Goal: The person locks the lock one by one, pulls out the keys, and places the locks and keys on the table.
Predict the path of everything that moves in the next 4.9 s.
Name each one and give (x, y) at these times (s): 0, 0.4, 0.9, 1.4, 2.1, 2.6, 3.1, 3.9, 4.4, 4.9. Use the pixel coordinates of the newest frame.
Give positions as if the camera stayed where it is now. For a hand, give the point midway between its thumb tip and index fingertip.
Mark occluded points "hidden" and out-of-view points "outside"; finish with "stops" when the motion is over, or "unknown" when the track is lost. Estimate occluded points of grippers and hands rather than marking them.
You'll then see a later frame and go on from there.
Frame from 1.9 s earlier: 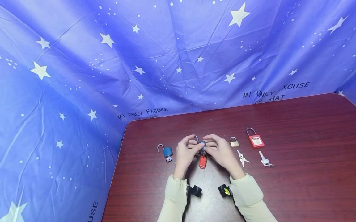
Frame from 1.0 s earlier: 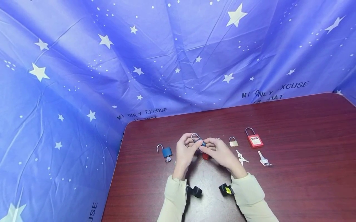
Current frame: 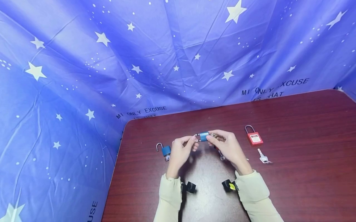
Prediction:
small blue padlock: (203, 137) (203, 137) (205, 138) (205, 137) (203, 136) (204, 135) (195, 133) (199, 142) stops
key with red tag: (214, 140) (216, 144) (217, 146) (212, 146) (207, 147) (210, 147) (207, 153) (205, 155) (208, 163) (210, 165)
left hand: (201, 139) (203, 140) (206, 141) (203, 135) (206, 135) (204, 132) (197, 132) (204, 139) (205, 141) (198, 138)
right hand: (212, 135) (212, 137) (212, 139) (213, 139) (211, 146) (213, 147) (214, 153) (216, 156) stops

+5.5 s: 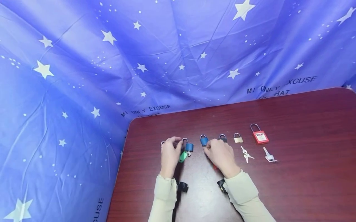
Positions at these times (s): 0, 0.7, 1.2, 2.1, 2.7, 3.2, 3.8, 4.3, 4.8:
key with green tag: (184, 156) (184, 156) (184, 156) (185, 157) (187, 156) (189, 156) (192, 154) (193, 155) (191, 158)
left hand: (186, 140) (188, 143) (192, 145) (193, 145) (188, 139) (187, 140) (186, 135) stops
right hand: (211, 151) (196, 150) (193, 150) (195, 146) (195, 144) (195, 144) (197, 142) (194, 145) (192, 149)

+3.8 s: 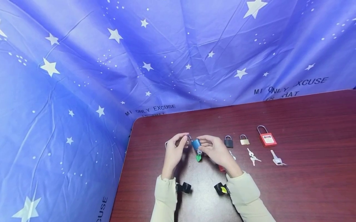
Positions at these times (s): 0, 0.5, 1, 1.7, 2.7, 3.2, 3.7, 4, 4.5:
right hand: (202, 143) (200, 146) (197, 150) (197, 148) (197, 142) (198, 145) (200, 149) (204, 152) (206, 153)

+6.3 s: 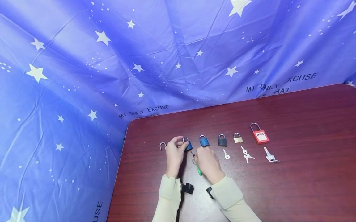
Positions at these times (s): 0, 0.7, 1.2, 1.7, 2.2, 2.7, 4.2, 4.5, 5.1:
left hand: (190, 140) (191, 140) (191, 141) (174, 139) (168, 143) (173, 147) (172, 143) stops
right hand: (202, 158) (201, 158) (202, 158) (198, 152) (183, 152) (177, 155) (180, 146) stops

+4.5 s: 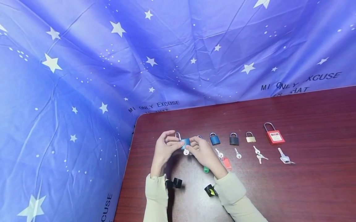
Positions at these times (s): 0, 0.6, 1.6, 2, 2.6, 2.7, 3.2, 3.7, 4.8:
left hand: (183, 138) (185, 139) (186, 138) (187, 137) (189, 137) (189, 137) (189, 136) (190, 133) (186, 132)

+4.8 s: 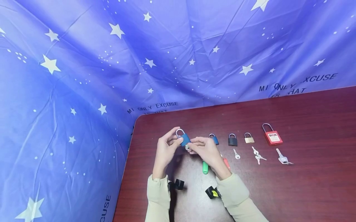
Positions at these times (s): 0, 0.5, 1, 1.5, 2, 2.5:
larger blue padlock: (184, 139) (181, 139) (179, 142) (182, 147) stops
silver keys on ring: (189, 149) (186, 150) (185, 158) (189, 164) (187, 161) (187, 161)
left hand: (185, 133) (182, 133) (181, 136) (185, 141) stops
right hand: (193, 144) (192, 153) (192, 161) (199, 163) stops

